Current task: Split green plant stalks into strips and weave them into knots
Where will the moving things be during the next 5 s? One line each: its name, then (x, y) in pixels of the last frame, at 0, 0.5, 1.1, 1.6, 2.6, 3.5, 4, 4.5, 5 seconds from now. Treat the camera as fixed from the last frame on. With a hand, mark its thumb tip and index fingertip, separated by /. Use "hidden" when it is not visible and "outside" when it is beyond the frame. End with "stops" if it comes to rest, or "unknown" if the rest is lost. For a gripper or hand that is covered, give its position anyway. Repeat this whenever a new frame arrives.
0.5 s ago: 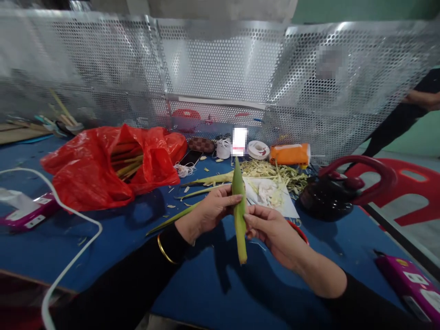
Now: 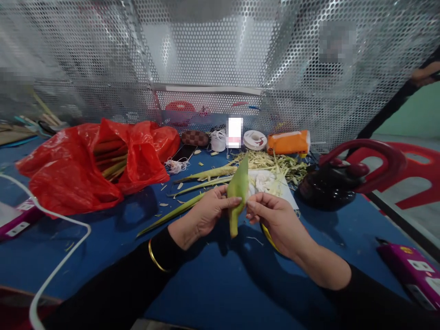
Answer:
green plant stalk sheath: (239, 194) (237, 197) (238, 198) (237, 199) (235, 200) (234, 191) (235, 188) (239, 195) (240, 203)
short pale green husk piece: hidden hidden hidden hidden (266, 172) (281, 180) stops
left hand: (247, 201)/(242, 195) (244, 200)/(240, 197) (245, 201)/(240, 199) (246, 203)/(242, 200) (236, 200)/(235, 196) (242, 196)/(238, 193) (247, 200)/(243, 196) (247, 207)/(248, 209) (235, 200)/(235, 209)
right hand: (246, 203)/(249, 208) (239, 209)/(242, 213) (239, 211)/(242, 218) (242, 209)/(241, 216) (292, 174)/(295, 166) (257, 196)/(256, 200) (242, 210)/(251, 212) (258, 201)/(253, 202) (254, 208)/(246, 210)

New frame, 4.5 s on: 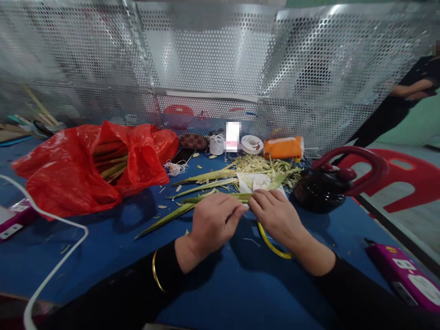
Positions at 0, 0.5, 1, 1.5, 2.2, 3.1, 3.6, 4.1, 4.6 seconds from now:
green plant stalk sheath: (237, 197) (238, 205) (226, 192) (221, 186) (230, 193) (229, 197) (220, 189) (246, 175) (235, 189)
scissors with red and yellow handles: (269, 238) (269, 238) (265, 219) (270, 214) (272, 222) (272, 222) (264, 229) stops
left hand: (245, 208)/(246, 210) (233, 202)/(233, 211) (223, 192)/(223, 202) (219, 187)/(219, 198) (226, 194)/(226, 205) (229, 196)/(229, 208) (224, 188)/(226, 189) (246, 180)/(241, 181) (241, 176)/(234, 174)
right hand: (255, 203)/(250, 204) (251, 209)/(244, 212) (283, 232)/(271, 218) (271, 230)/(260, 205) (260, 233)/(260, 212) (256, 227)/(256, 221) (274, 233)/(258, 216) (241, 178)/(253, 175) (242, 164)/(249, 171)

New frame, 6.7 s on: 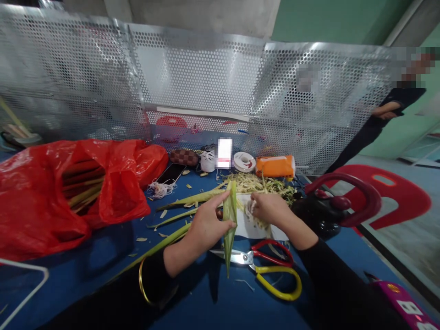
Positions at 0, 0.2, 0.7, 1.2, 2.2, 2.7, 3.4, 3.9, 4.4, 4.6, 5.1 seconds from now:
green plant stalk sheath: (230, 220) (228, 219) (231, 227) (228, 230) (218, 210) (218, 217) (212, 198) (216, 202) (235, 227) (234, 221) (232, 228)
crumpled white tissue: (253, 207) (254, 201) (234, 195) (230, 203) (212, 251) (258, 195) stops
left hand: (232, 224)/(229, 191) (230, 224)/(229, 191) (228, 229)/(238, 207) (227, 226)/(233, 198) (220, 208)/(218, 188) (218, 207)/(216, 185) (205, 197)/(203, 176) (210, 200)/(208, 179) (226, 223)/(238, 196) (226, 219)/(233, 196) (225, 204)/(228, 204)
right hand: (257, 211)/(253, 205) (256, 202)/(251, 201) (239, 197)/(236, 197) (232, 204)/(231, 207) (214, 247)/(217, 253) (258, 194)/(252, 196) (262, 188)/(260, 188) (239, 220)/(237, 224) (227, 208)/(238, 202) (235, 200)/(242, 201) (226, 209)/(232, 212)

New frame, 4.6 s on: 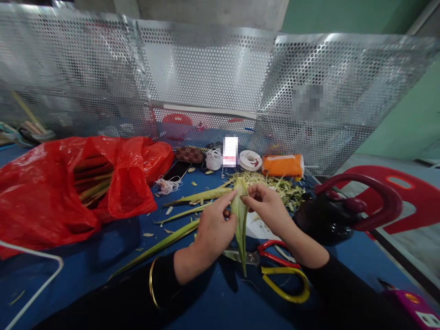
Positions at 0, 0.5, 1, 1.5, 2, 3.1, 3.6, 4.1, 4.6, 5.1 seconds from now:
green plant stalk sheath: (240, 220) (238, 226) (238, 228) (238, 230) (238, 230) (228, 238) (232, 242) (230, 244) (228, 244) (226, 244)
left hand: (232, 217)/(239, 194) (231, 202)/(234, 202) (231, 205)/(231, 210) (230, 211)/(227, 215) (231, 208)/(228, 213) (235, 202)/(234, 202) (233, 201)/(237, 207) stops
right hand: (241, 199)/(248, 199) (232, 207)/(238, 211) (236, 207)/(241, 212) (241, 212)/(242, 217) (238, 209)/(244, 218) (237, 200)/(240, 208) (235, 205)/(237, 205) (238, 205)/(238, 206) stops

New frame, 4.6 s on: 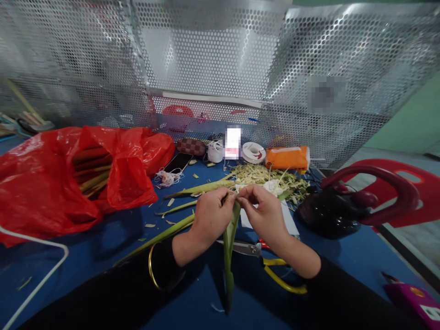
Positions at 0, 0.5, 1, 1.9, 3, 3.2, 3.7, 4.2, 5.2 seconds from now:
green plant stalk sheath: (230, 237) (227, 236) (229, 236) (227, 234) (221, 231) (222, 233) (227, 223) (231, 207) (227, 206)
left hand: (234, 195)/(238, 201) (235, 193)/(237, 201) (234, 193)/(239, 199) (234, 191)/(238, 196) (227, 187)/(232, 188) (228, 188)/(232, 188) (226, 186)/(228, 185) (230, 193)/(227, 204) (224, 189)/(225, 198)
right hand: (241, 197)/(241, 201) (241, 195)/(241, 198) (241, 195)/(242, 197) (241, 198)/(240, 203) (230, 210)/(233, 210) (232, 211)/(234, 215) (233, 209)/(235, 212) (239, 202)/(243, 210) (232, 211)/(236, 216)

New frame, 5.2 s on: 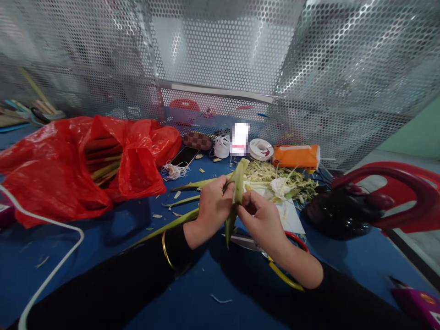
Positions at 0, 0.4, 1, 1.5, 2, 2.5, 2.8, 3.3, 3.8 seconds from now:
green plant stalk sheath: (234, 200) (226, 191) (212, 179) (219, 197) (223, 189) (226, 194) (227, 195) (230, 189) (232, 190)
pale green inner strip: hidden (263, 211) (273, 192) (248, 196) (245, 203) (245, 208) (245, 213) (243, 210) (241, 208)
left hand: (231, 184)/(232, 192) (227, 176)/(226, 183) (212, 168)/(211, 174) (241, 177)/(234, 183) (246, 187)/(242, 191) (248, 187)/(246, 190) (250, 188)/(245, 192) (248, 190)/(245, 195) (241, 191)/(241, 195)
right hand: (239, 206)/(243, 210) (244, 208)/(240, 210) (254, 202)/(258, 207) (244, 193)/(253, 206) (248, 189)/(251, 192) (249, 188)/(251, 194) (249, 188)/(252, 197) (250, 187)/(253, 196) (250, 189)/(258, 203)

